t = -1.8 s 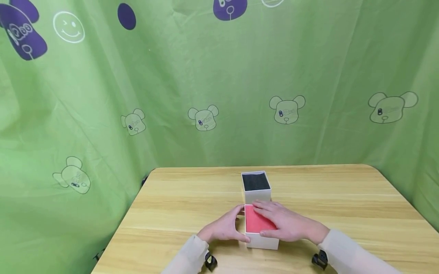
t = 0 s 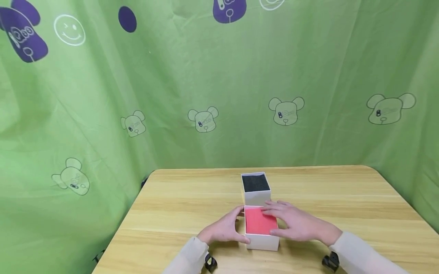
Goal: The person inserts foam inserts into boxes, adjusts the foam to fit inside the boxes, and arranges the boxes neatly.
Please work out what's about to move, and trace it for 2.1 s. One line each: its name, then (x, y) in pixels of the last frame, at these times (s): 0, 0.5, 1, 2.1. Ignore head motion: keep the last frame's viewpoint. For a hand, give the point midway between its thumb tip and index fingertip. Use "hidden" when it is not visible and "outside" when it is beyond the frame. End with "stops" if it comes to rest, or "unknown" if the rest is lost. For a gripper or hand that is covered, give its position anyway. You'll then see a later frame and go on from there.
right hand: (275, 219) (279, 219) (277, 220) (282, 225)

